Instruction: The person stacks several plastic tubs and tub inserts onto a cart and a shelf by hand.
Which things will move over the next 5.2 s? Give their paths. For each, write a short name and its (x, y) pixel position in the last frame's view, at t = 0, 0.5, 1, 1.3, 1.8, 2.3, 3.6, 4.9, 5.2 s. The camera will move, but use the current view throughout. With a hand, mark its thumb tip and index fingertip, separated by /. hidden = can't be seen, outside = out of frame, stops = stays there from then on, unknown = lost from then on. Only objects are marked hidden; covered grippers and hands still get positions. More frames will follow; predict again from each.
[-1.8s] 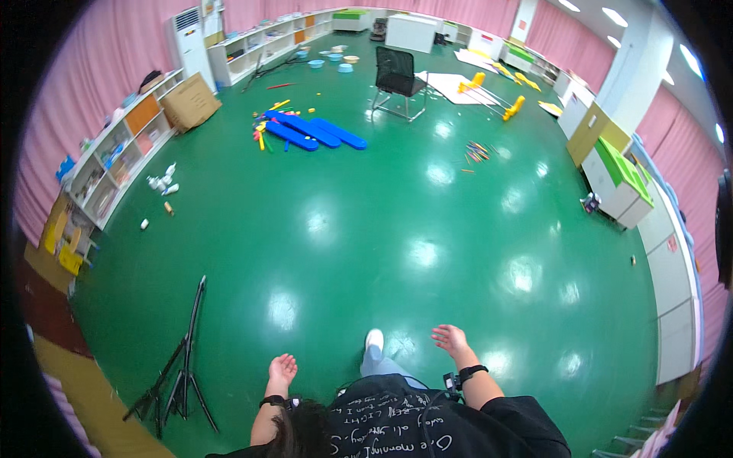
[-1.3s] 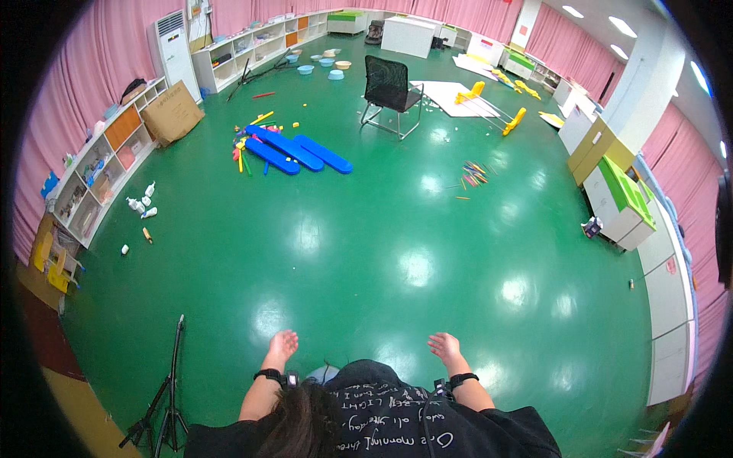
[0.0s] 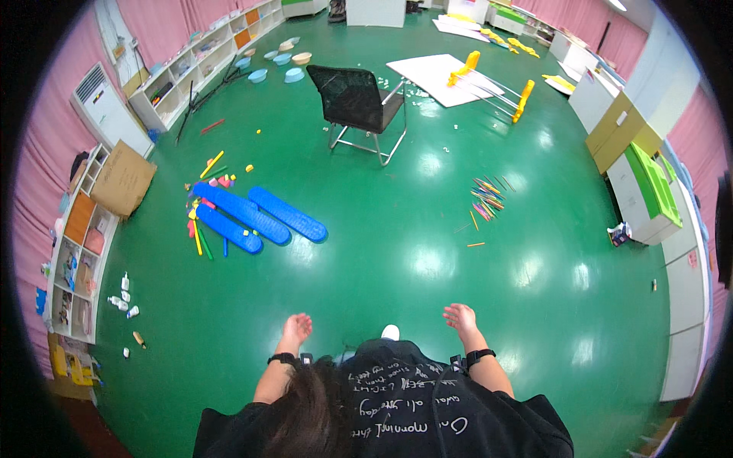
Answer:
left hand: (298, 315)/(304, 314) (289, 244)/(293, 243) (331, 163)/(335, 166) (366, 137)/(369, 140) (430, 94)/(430, 98) (457, 75)/(458, 77) (528, 66)/(530, 68) (550, 55)/(551, 56) (558, 51)/(558, 52)
right hand: (458, 304)/(451, 305) (432, 212)/(426, 215) (451, 161)/(448, 164) (486, 158)/(482, 160) (514, 128)/(510, 129) (540, 104)/(538, 106) (582, 89)/(580, 90) (585, 67)/(584, 67) (585, 62)/(584, 63)

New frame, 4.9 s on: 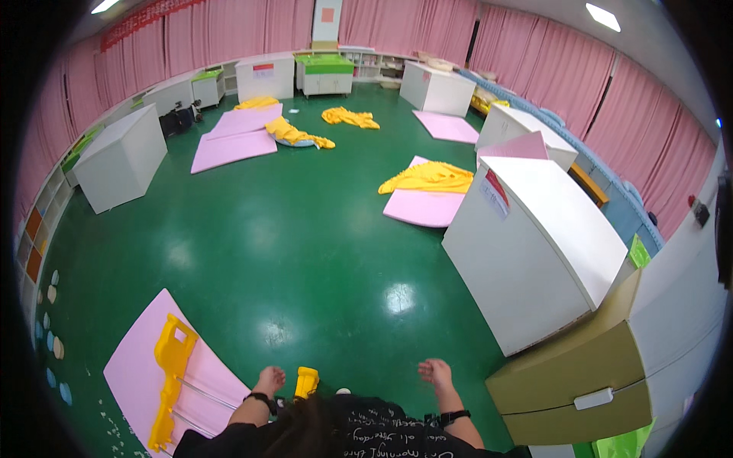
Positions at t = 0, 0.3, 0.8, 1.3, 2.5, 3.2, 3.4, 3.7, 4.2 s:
left hand: (275, 367)/(279, 368) (316, 278)/(317, 279) (341, 190)/(343, 191) (325, 145)/(326, 147) (352, 93)/(353, 95) (377, 78)/(377, 80) (374, 76)/(374, 77) (372, 74)/(372, 75) (386, 69)/(386, 71)
right hand: (431, 362)/(426, 362) (436, 277)/(432, 279) (414, 183)/(411, 186) (399, 137)/(396, 139) (399, 88)/(397, 90) (412, 75)/(411, 76) (409, 72)/(408, 74) (408, 69)/(407, 70) (414, 65)/(413, 66)

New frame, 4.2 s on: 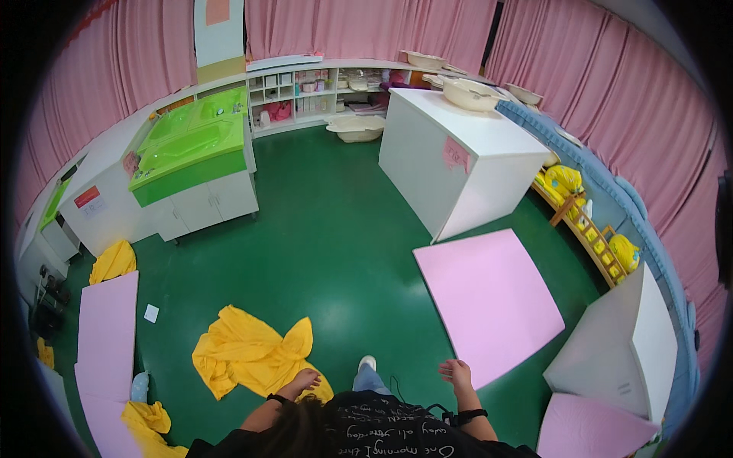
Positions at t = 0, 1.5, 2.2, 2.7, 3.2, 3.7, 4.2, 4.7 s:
left hand: (318, 373)/(321, 376) (314, 159)/(314, 161) (317, 120)/(317, 122) (329, 103)/(329, 105) (336, 98)/(335, 101) (341, 111)/(337, 114) (340, 118)/(331, 117) (337, 108)/(329, 107)
right hand: (451, 361)/(446, 361) (389, 124)/(387, 126) (374, 93)/(373, 95) (379, 85)/(379, 87) (376, 86)/(375, 89) (375, 116)/(377, 119) (380, 123)/(384, 126) (380, 109)/(383, 110)

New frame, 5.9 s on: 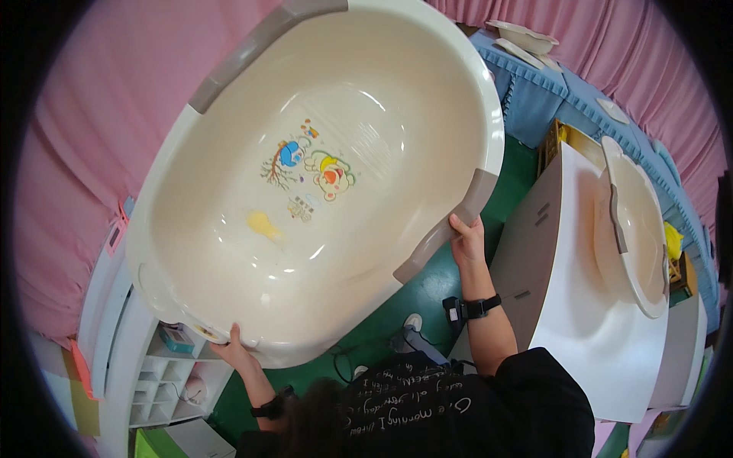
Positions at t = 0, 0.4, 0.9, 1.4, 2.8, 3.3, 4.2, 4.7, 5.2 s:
cream baby bathtub with grey grips: (317, 177) (311, 177) (295, 188) (283, 173) (315, 168) (320, 158) (315, 186) (313, 176) (296, 153)
left hand: (235, 323)/(216, 324) (216, 311)/(197, 314) (213, 329)/(191, 334) (187, 321)/(167, 328) (269, 252)/(273, 259) (281, 253)/(263, 282) (321, 270)/(288, 311) (332, 280)/(295, 309) (302, 195)/(290, 186)
right hand: (452, 215)/(461, 196) (456, 184)/(460, 172) (452, 199)/(458, 182) (463, 171)/(465, 157) (384, 109)/(381, 110) (385, 95)/(384, 101) (382, 120)/(380, 117) (366, 125)/(363, 112) (398, 123)/(397, 121)

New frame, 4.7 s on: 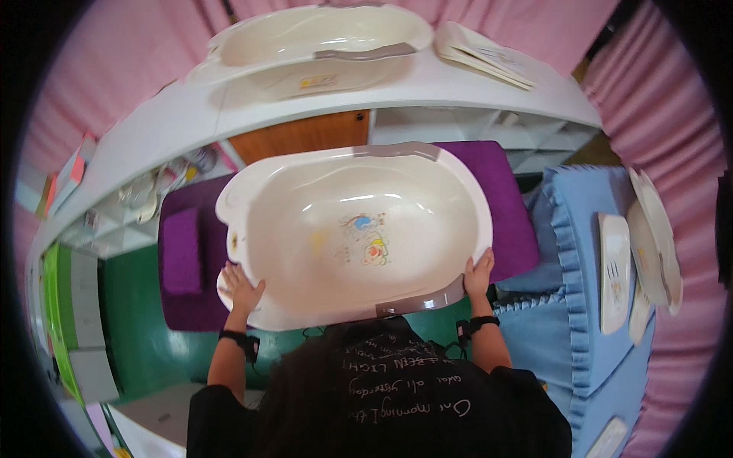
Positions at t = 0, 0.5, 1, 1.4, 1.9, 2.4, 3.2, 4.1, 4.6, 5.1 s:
cream baby bathtub with grey grips: (357, 235) (374, 206) stops
cream baby bathtub with grey grips: (653, 243) (653, 243) (653, 243) (653, 243) (653, 243) (653, 243) (674, 234) (669, 245) (661, 297) (631, 304)
left hand: (264, 284)/(236, 266) (313, 240)/(314, 226) (460, 250)/(467, 245) (534, 244)/(539, 244) (601, 214)/(603, 215) (612, 190)/(609, 191) (624, 181)/(617, 186) (662, 231)/(659, 225) (659, 314)/(658, 306) (620, 346)/(619, 332)
right hand: (471, 259)/(491, 248) (486, 297)/(498, 291) (548, 340)/(546, 336) (590, 349)/(587, 345) (648, 316)/(647, 317) (663, 298)/(656, 306) (656, 296)/(654, 293) (648, 338)/(648, 328) (636, 384)/(637, 372) (631, 365)/(630, 353)

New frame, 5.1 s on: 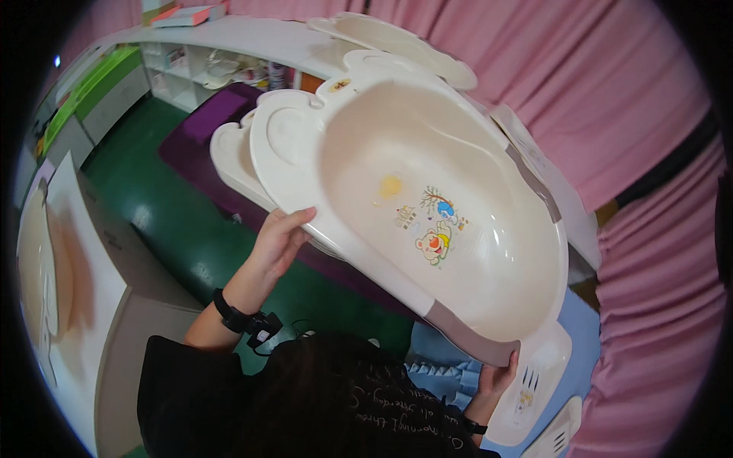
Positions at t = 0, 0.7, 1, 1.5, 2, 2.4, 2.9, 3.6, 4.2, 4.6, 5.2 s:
cream baby bathtub with grey grips: (418, 208) (349, 172) (357, 165) (346, 160) (329, 163) (326, 165) (326, 166) (324, 169) (334, 186) stops
left hand: (312, 209)/(321, 199) (233, 207)/(241, 199) (223, 207)/(230, 201) (230, 207)/(239, 203) (250, 188)/(257, 188) (261, 190)/(270, 191) (260, 200)/(267, 201) (256, 216)/(259, 237) (294, 221)/(299, 237) (273, 254)/(278, 255) (109, 322)/(110, 317)
right hand: (518, 354)/(514, 336) (472, 274)/(464, 262) (457, 283)/(454, 271) (443, 289)/(441, 279) (441, 281)/(438, 274) (449, 286)/(444, 279) (434, 288)/(428, 284) (421, 299)/(409, 318) (443, 295)/(448, 287) (415, 251)/(415, 248) (378, 235)/(377, 238)

